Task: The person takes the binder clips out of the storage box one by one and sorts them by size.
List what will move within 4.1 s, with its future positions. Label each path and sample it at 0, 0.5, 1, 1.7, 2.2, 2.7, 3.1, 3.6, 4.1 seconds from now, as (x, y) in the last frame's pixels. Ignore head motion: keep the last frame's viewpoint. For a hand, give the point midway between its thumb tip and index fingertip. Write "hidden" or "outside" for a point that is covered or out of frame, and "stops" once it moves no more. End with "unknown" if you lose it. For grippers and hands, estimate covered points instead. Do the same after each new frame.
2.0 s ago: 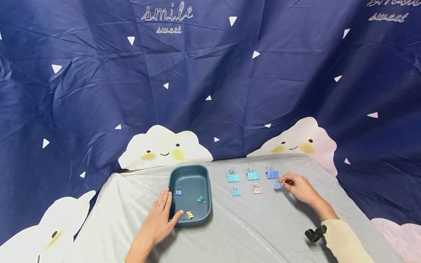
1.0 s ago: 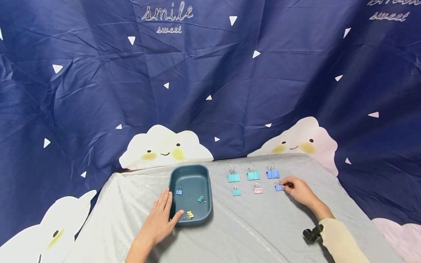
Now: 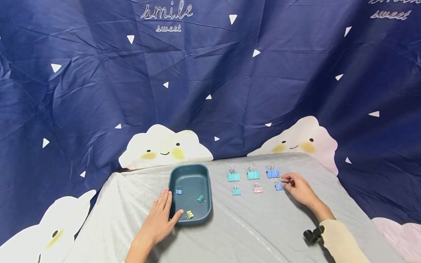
right hand: (287, 181) (282, 179) (271, 177) (246, 174) (226, 174) (209, 175) (197, 177) (186, 179) (181, 183)

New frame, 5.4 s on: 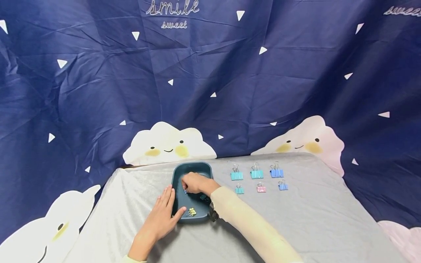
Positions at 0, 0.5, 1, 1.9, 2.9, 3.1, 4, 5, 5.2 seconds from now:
small blue binder clip: (185, 191) (185, 190) (185, 187) (195, 181) (217, 180) (221, 181) (238, 196) (243, 211) (243, 211)
right hand: (192, 189) (190, 188) (189, 186) (200, 180) (223, 178) (226, 179) (242, 194) (248, 208) (247, 208)

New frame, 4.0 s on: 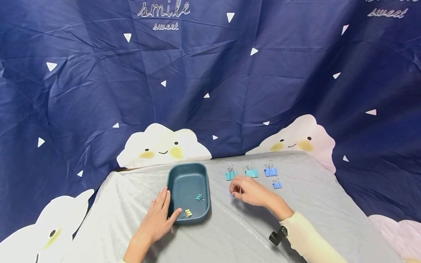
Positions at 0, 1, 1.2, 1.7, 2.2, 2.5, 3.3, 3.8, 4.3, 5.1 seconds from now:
small blue binder clip: (232, 195) (238, 210) stops
right hand: (237, 193) (243, 207) (242, 207) (242, 207) (242, 198) (235, 194) (198, 196) (188, 200) (186, 213) (192, 213)

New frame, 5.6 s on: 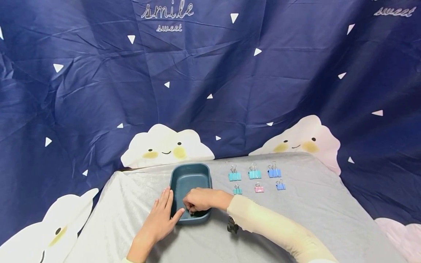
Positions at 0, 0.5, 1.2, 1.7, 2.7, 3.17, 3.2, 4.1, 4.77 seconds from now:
small yellow binder clip: (192, 213) (195, 207) (204, 195) (214, 190) (243, 191) (254, 192) (255, 192) (267, 207) (267, 208)
right hand: (195, 210) (198, 206) (208, 193) (219, 188) (249, 189) (259, 190) (260, 191) (272, 205) (271, 204)

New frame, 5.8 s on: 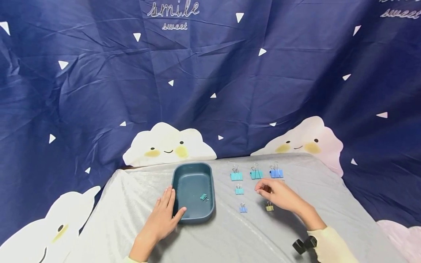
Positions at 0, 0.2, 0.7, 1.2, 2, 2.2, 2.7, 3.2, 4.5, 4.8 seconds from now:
right hand: (261, 192) (253, 189) (231, 184) (213, 181) (202, 197) (204, 200) (206, 199) (207, 197) (204, 196) (203, 195)

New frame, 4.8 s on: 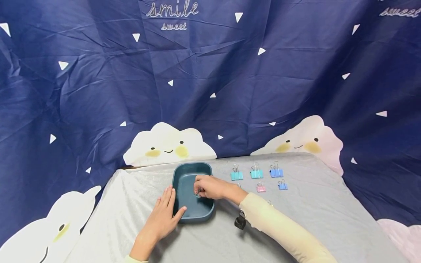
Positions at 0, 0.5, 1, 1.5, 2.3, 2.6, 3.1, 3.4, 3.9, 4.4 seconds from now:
small teal binder clip: (198, 195) (205, 188) (219, 183) (236, 183) (261, 185) (272, 190) (282, 196) (286, 201) (288, 203) (288, 204)
right hand: (203, 194) (209, 187) (223, 182) (240, 181) (268, 186) (277, 189) (287, 195) (292, 199) (293, 202) (293, 202)

